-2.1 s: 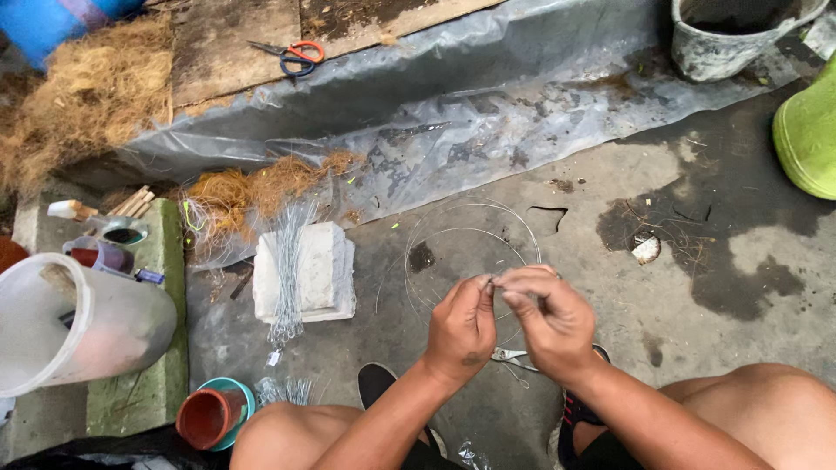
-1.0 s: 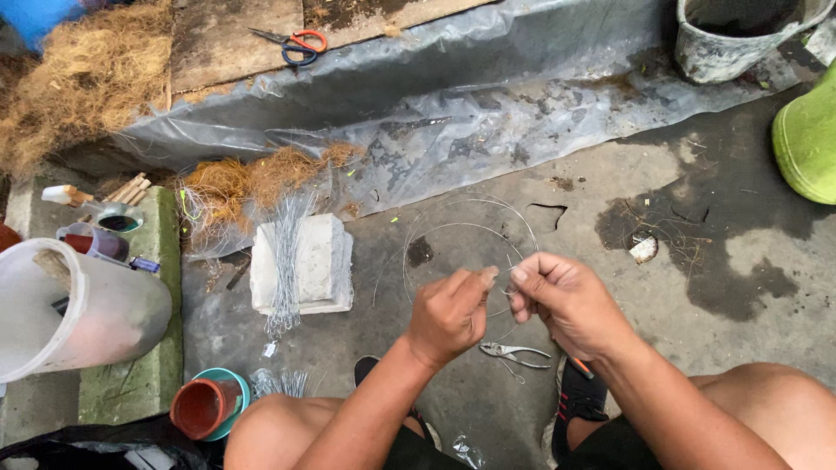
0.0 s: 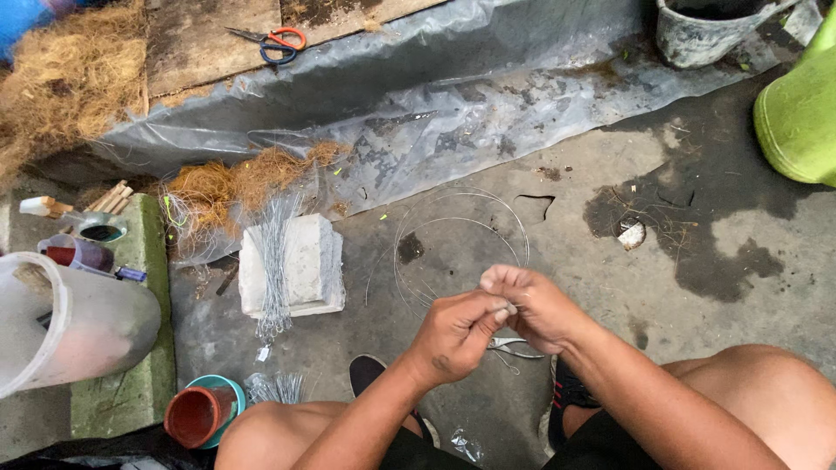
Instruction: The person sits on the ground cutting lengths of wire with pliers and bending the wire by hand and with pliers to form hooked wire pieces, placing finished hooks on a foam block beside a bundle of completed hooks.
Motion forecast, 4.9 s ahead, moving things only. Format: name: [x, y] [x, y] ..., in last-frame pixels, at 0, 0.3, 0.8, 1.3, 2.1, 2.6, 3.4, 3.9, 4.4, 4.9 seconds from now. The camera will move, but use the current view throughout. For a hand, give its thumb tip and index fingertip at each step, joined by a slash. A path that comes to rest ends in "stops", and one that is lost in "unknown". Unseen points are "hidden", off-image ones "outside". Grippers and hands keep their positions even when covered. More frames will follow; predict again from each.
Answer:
thin wire piece with looped end: [512, 308] [492, 274] [484, 272] [477, 272] [501, 307] [468, 276] [485, 299] [465, 274] [474, 279] [488, 298]
left hand: [502, 313]/[508, 305] [487, 289]/[496, 297] [477, 283]/[476, 284] [469, 288]/[472, 275] [488, 324]/[494, 315] [459, 291]/[461, 276] [472, 313]/[481, 298] [464, 279]/[465, 273] [468, 286]/[469, 292] [473, 312]/[471, 312]
right hand: [488, 279]/[485, 285] [506, 276]/[493, 257] [498, 285]/[493, 277] [492, 295]/[495, 287] [503, 277]/[503, 277] [476, 300]/[477, 300] [483, 278]/[483, 281] [486, 290]/[484, 292] [487, 301]/[491, 298] [502, 297]/[503, 296]

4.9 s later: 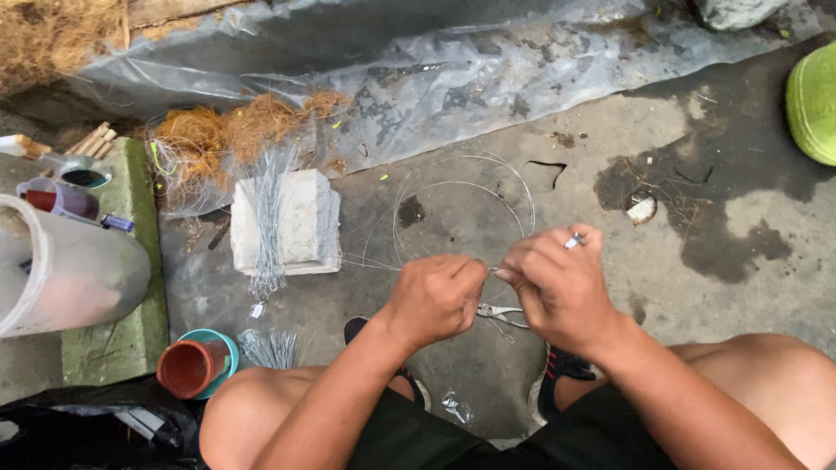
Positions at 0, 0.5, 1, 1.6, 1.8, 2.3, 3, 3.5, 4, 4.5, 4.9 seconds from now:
thin wire piece with looped end: [490, 269] [502, 294] [477, 258] [492, 294] [472, 266] [478, 262] [494, 302] [474, 267] [483, 285] [473, 275] [476, 269]
left hand: [474, 283]/[472, 282] [490, 308]/[492, 304] [465, 271]/[466, 266] [479, 313]/[481, 309] [464, 277]/[461, 277] [469, 277]/[468, 271] [475, 319]/[487, 306] [460, 283]/[466, 266] [464, 307]/[470, 296] [465, 280]/[462, 282] [469, 281]/[477, 252]
right hand: [505, 269]/[507, 268] [498, 272]/[496, 276] [495, 279]/[498, 281] [486, 276]/[486, 278] [479, 275]/[477, 282] [491, 280]/[493, 281] [494, 285]/[497, 289] [477, 277]/[477, 286] [493, 281]/[501, 285] [494, 273]/[486, 282] [489, 267]/[490, 271]

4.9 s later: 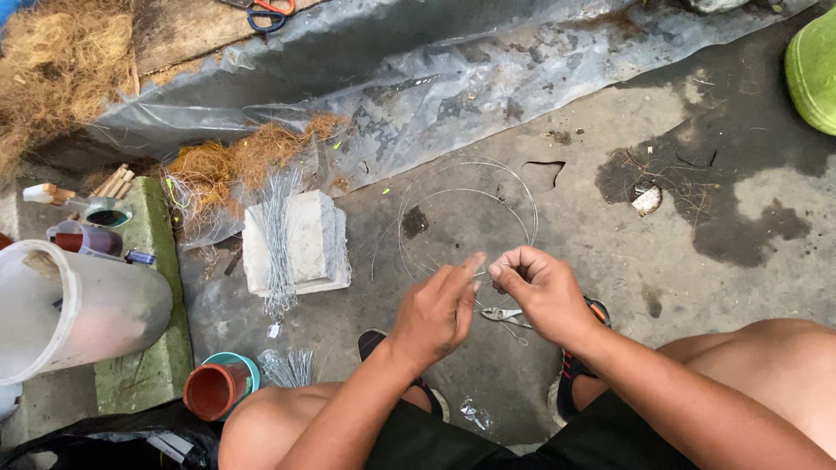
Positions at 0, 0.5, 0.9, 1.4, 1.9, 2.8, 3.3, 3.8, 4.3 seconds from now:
thin wire piece with looped end: [481, 273] [487, 274] [486, 281] [488, 277] [491, 285] [495, 278] [491, 285] stops
left hand: [474, 286]/[478, 256] [480, 287]/[485, 268] [475, 288]/[479, 286] [484, 292]/[477, 275] [489, 293]/[482, 288] [490, 287]/[493, 271] [497, 291]/[497, 296] [495, 294]/[487, 285] [489, 284]/[483, 297]
right hand: [494, 270]/[495, 274] [499, 274]/[498, 276] [495, 280]/[498, 278] [495, 273]/[498, 280] [496, 284]/[498, 286] [507, 275]/[507, 280] [502, 284]/[504, 283] [503, 278]/[506, 284] [496, 290]/[500, 289]

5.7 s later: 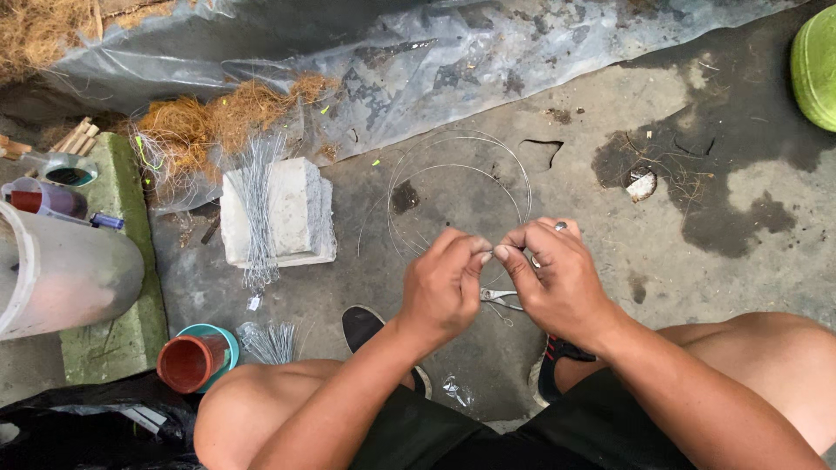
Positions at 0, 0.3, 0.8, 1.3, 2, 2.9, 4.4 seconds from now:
thin wire piece with looped end: [492, 251] [494, 253] [498, 250] [503, 256] [410, 205] [412, 194] [487, 251]
silver metal pliers: [500, 296] [500, 296] [500, 296] [500, 296] [500, 299] [503, 223] [515, 261]
left hand: [479, 256]/[482, 249] [491, 255]/[492, 253] [477, 247]/[500, 265] [496, 263]/[510, 272] [407, 200]/[415, 202] [414, 194]/[424, 194] [478, 261]/[475, 259]
right hand: [498, 252]/[504, 251] [500, 253]/[507, 255] [511, 239]/[512, 243] [509, 250]/[518, 246] [503, 297]/[503, 282] [502, 259]/[474, 212] [535, 260]/[502, 216]

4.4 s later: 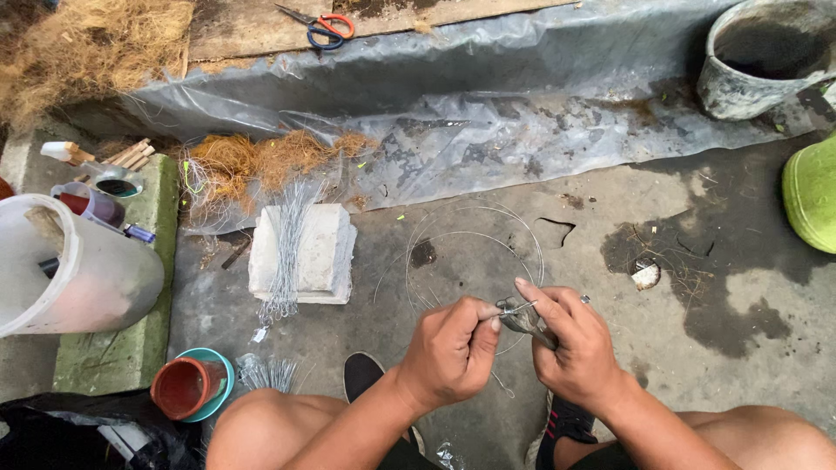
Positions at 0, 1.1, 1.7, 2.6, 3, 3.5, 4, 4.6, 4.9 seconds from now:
thin wire piece with looped end: [504, 312] [500, 313] [495, 309] [497, 312] [507, 312] [507, 312] [508, 311] [504, 297] [499, 294]
silver metal pliers: [532, 325] [528, 329] [524, 329] [532, 315] [536, 313] [536, 317] [536, 323] [531, 309] [529, 308]
left hand: [497, 321]/[494, 318] [493, 321]/[489, 318] [485, 318]/[483, 302] [486, 312]/[493, 330] [498, 313]/[506, 325] [497, 313]/[502, 328] [496, 312]/[501, 330] [493, 307]/[497, 311] [491, 303]/[494, 299]
right hand: [546, 329]/[521, 282] [542, 329]/[517, 284] [540, 332]/[517, 284] [552, 309]/[527, 270] [553, 314]/[524, 265] [549, 320]/[516, 274] [548, 317]/[518, 281] [542, 318]/[513, 269] [542, 320]/[512, 270]

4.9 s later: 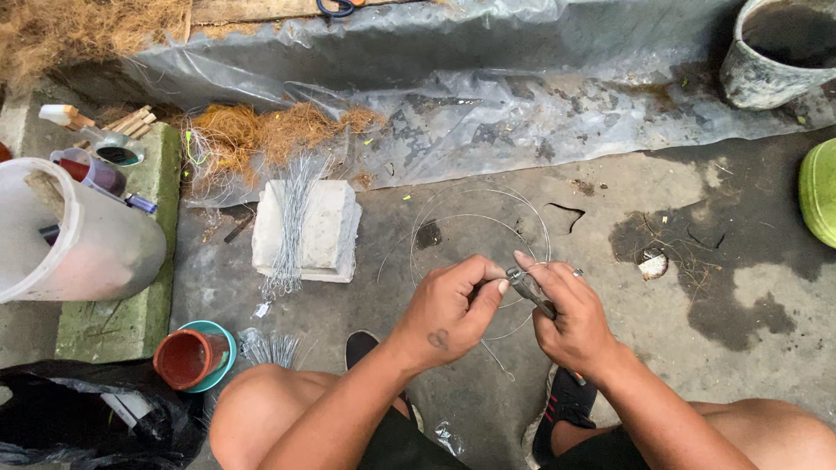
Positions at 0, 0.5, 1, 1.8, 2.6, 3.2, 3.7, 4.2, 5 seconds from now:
thin wire piece with looped end: [508, 278] [509, 284] [510, 285] [498, 268] [481, 241] [471, 259] [480, 266] [483, 266] [469, 276]
silver metal pliers: [536, 294] [537, 297] [539, 299] [523, 289] [576, 252] [528, 275] [516, 278] [509, 273] [500, 301]
left hand: [501, 286]/[503, 283] [504, 291]/[506, 297] [505, 294]/[507, 298] [489, 283]/[492, 268] [475, 250]/[481, 245] [468, 259]/[470, 263] [478, 274]/[482, 267] [484, 276]/[486, 277] [481, 286]/[477, 291]
right hand: [549, 306]/[521, 255] [550, 308]/[521, 259] [550, 301]/[524, 266] [536, 298]/[516, 262] [550, 277]/[552, 239] [530, 302]/[528, 261] [531, 297]/[515, 267] [534, 291]/[516, 268] [509, 301]/[494, 285]

